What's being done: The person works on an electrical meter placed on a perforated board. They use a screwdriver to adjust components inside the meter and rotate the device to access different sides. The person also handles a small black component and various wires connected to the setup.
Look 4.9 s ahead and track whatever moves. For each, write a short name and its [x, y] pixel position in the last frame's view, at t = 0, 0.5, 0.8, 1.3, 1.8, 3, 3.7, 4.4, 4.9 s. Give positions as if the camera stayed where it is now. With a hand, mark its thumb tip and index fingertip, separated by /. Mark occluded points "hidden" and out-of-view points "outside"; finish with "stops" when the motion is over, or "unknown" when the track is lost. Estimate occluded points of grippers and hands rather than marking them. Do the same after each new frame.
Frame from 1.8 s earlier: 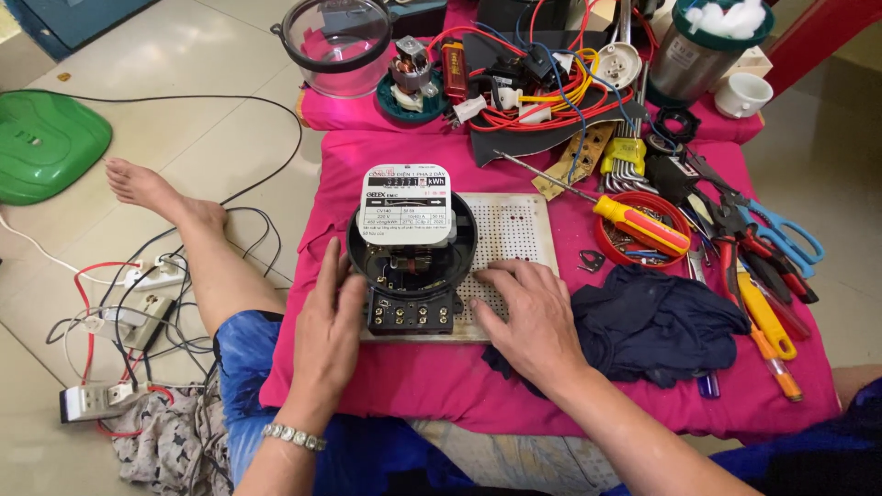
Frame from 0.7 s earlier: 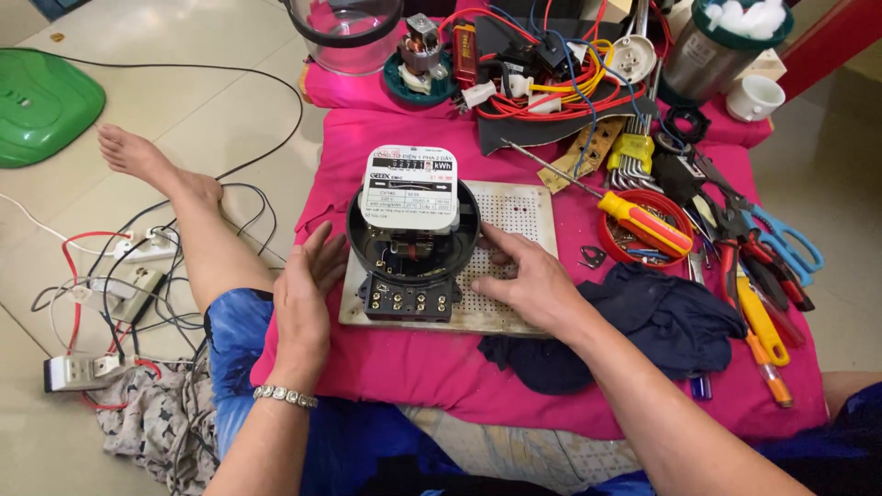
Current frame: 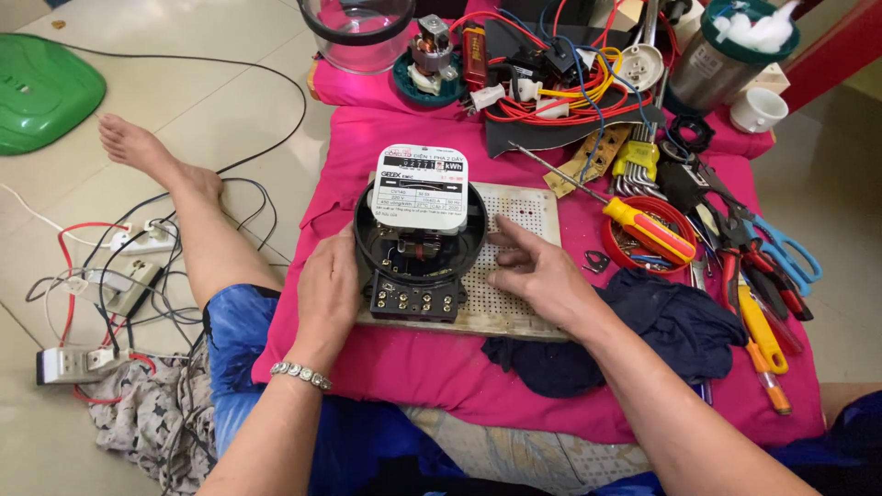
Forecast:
left hand: [343, 235]/[360, 223] [348, 234]/[362, 224] [352, 235]/[365, 228] [351, 234]/[366, 228] [363, 228]/[369, 226] stops
right hand: [488, 285]/[498, 220] [560, 237]/[564, 209] [536, 245]/[534, 211] [517, 260]/[510, 213] [480, 281]/[494, 220] [477, 284]/[497, 217] [490, 275]/[496, 223] [497, 270]/[501, 224] [485, 287]/[500, 215]

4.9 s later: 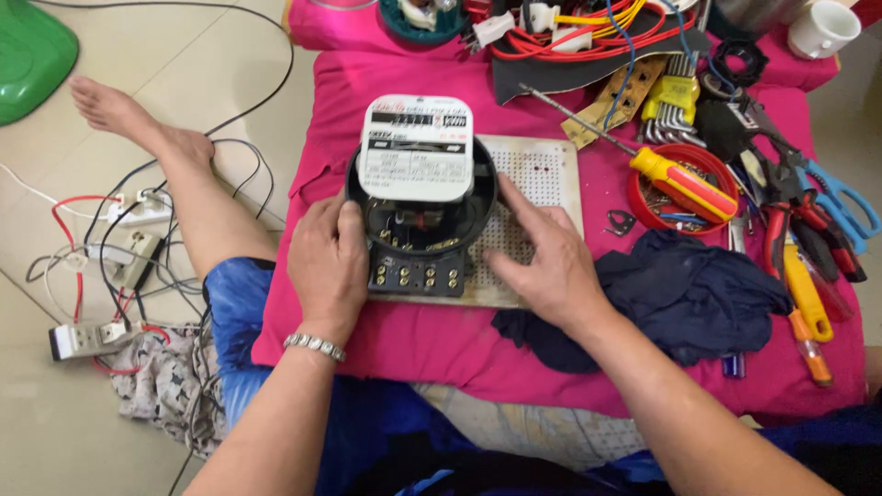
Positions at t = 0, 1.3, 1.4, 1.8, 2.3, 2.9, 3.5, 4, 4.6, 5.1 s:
left hand: [349, 207]/[359, 189] [351, 204]/[359, 199] [352, 203]/[359, 197] [348, 205]/[362, 206] [369, 239]/[349, 211] [435, 283]/[356, 199] [435, 267]/[341, 200] [380, 280]/[344, 223] [370, 275]/[321, 216] [444, 315]/[352, 214]
right hand: [488, 263]/[503, 179] [489, 266]/[506, 186] [488, 265]/[505, 185] [485, 269]/[509, 176] [497, 264]/[512, 180] [495, 264]/[506, 183] [497, 265]/[521, 182] [492, 269]/[501, 194] [494, 270]/[519, 171] [494, 269]/[507, 185]

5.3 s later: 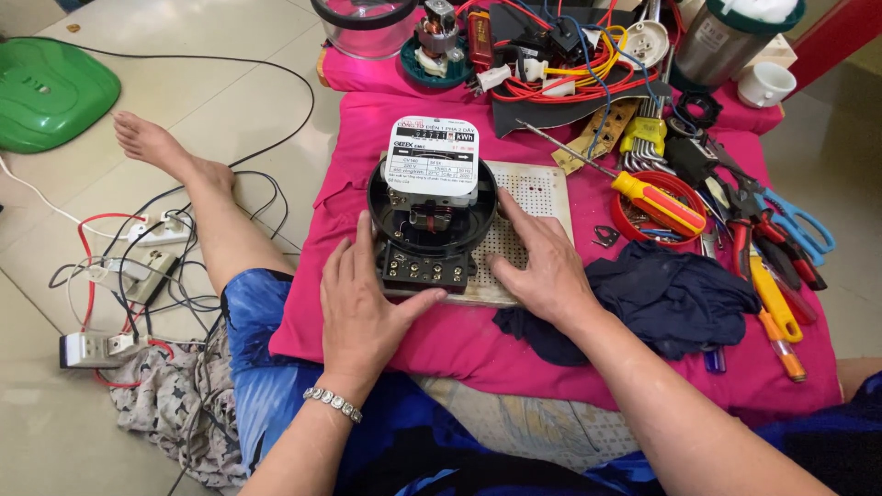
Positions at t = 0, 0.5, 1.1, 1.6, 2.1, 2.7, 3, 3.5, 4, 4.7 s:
black electrical meter with white faceplate: [431, 203] [432, 200] [437, 178] [444, 171] [446, 166] [451, 166] [451, 166] [453, 164] stops
left hand: [446, 299]/[364, 215] [442, 297]/[371, 210] [435, 272]/[378, 190] [414, 249]/[389, 185] [413, 243]/[393, 194] [447, 268]/[420, 222] [355, 236]/[368, 201] [385, 264]/[362, 230] [385, 219]/[370, 195] [409, 179]/[392, 165]
right hand: [491, 264]/[503, 192] [493, 262]/[503, 192] [486, 251]/[504, 184] [491, 250]/[509, 183] [494, 249]/[505, 185] [515, 217]/[519, 181] [503, 225]/[508, 191] [492, 225]/[505, 196] [506, 200]/[522, 180] [497, 183]/[501, 179]

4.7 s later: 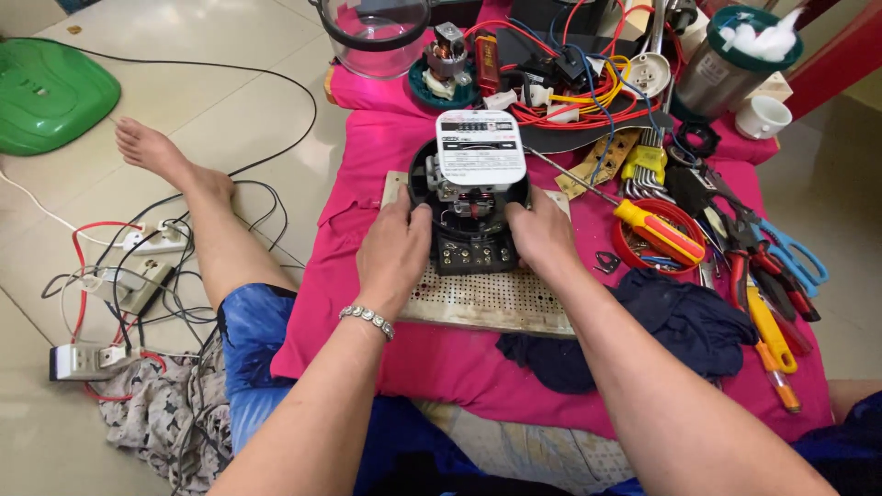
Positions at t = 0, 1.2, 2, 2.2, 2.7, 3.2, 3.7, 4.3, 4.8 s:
black electrical meter with white faceplate: [474, 190] [559, 251] [561, 255] [563, 255] [559, 255] [560, 254] [561, 254] [503, 236] [456, 220]
left hand: [425, 208]/[405, 189] [407, 268]/[389, 230] [459, 272]/[446, 242] [460, 275]/[450, 242] [409, 266]/[393, 229] [390, 275]/[376, 244] [389, 274]/[376, 244] [383, 272]/[381, 243] [382, 272]/[380, 244]
right hand: [510, 212]/[512, 206] [600, 281]/[596, 284] [602, 282]/[597, 280] [603, 282]/[598, 279] [603, 277]/[596, 281] [601, 278]/[594, 286] [602, 280]/[593, 285] [543, 262]/[545, 266] [494, 242]/[502, 237]

